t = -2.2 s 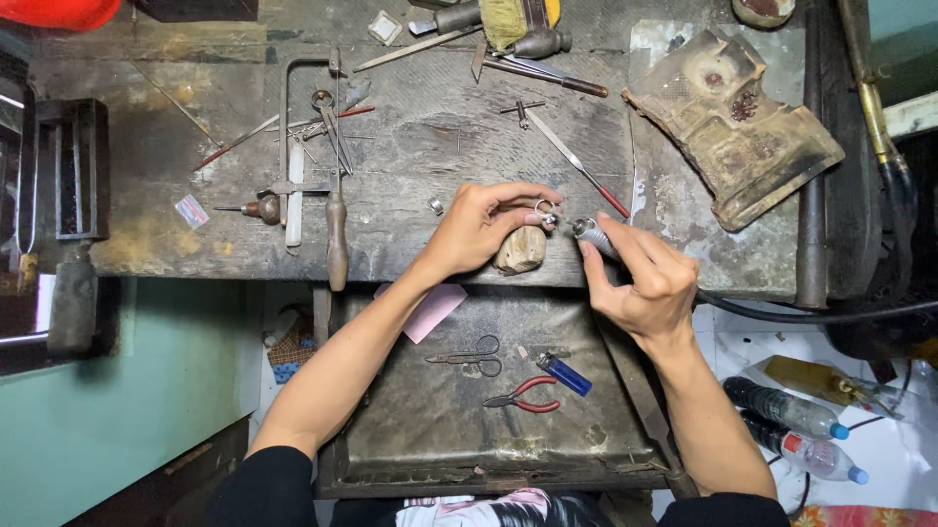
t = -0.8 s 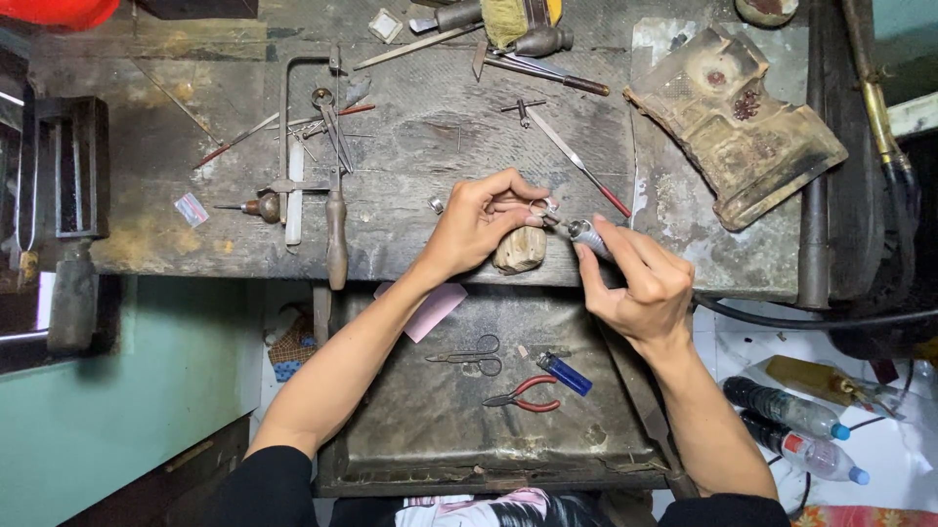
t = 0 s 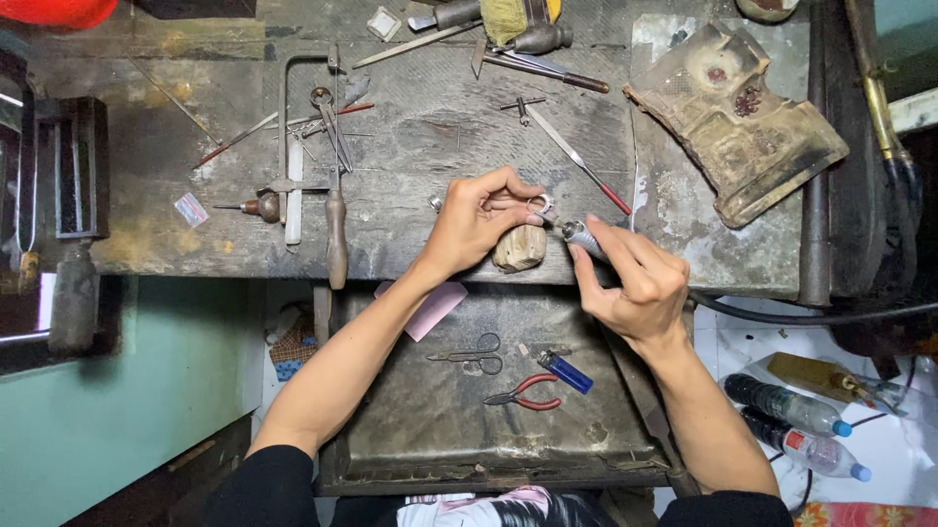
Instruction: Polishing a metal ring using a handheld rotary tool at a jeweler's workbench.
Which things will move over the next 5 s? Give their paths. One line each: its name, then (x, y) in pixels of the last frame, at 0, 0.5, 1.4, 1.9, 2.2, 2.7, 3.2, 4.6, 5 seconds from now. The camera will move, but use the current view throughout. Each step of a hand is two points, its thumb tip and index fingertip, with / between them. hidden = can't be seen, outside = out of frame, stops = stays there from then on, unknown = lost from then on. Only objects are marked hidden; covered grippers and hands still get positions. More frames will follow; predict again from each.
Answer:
gray rotary tool handpiece: (585, 239) (589, 238) (591, 235) (584, 240) (584, 240) (591, 236) (586, 239) (605, 233) (598, 235)
left hand: (536, 216)/(532, 196) (543, 213)/(550, 182) (539, 218)/(542, 192) (540, 221)/(539, 199) (540, 222)/(539, 198) (543, 223)/(540, 200) (540, 219)/(538, 198) (548, 223)/(554, 190) (544, 219)/(555, 191)
right hand: (578, 244)/(587, 224) (580, 244)/(591, 223) (583, 240)/(595, 220) (577, 243)/(587, 224) (577, 244)/(587, 226) (583, 240)/(594, 224) (577, 244)/(588, 226) (595, 235)/(608, 217) (589, 239)/(600, 221)

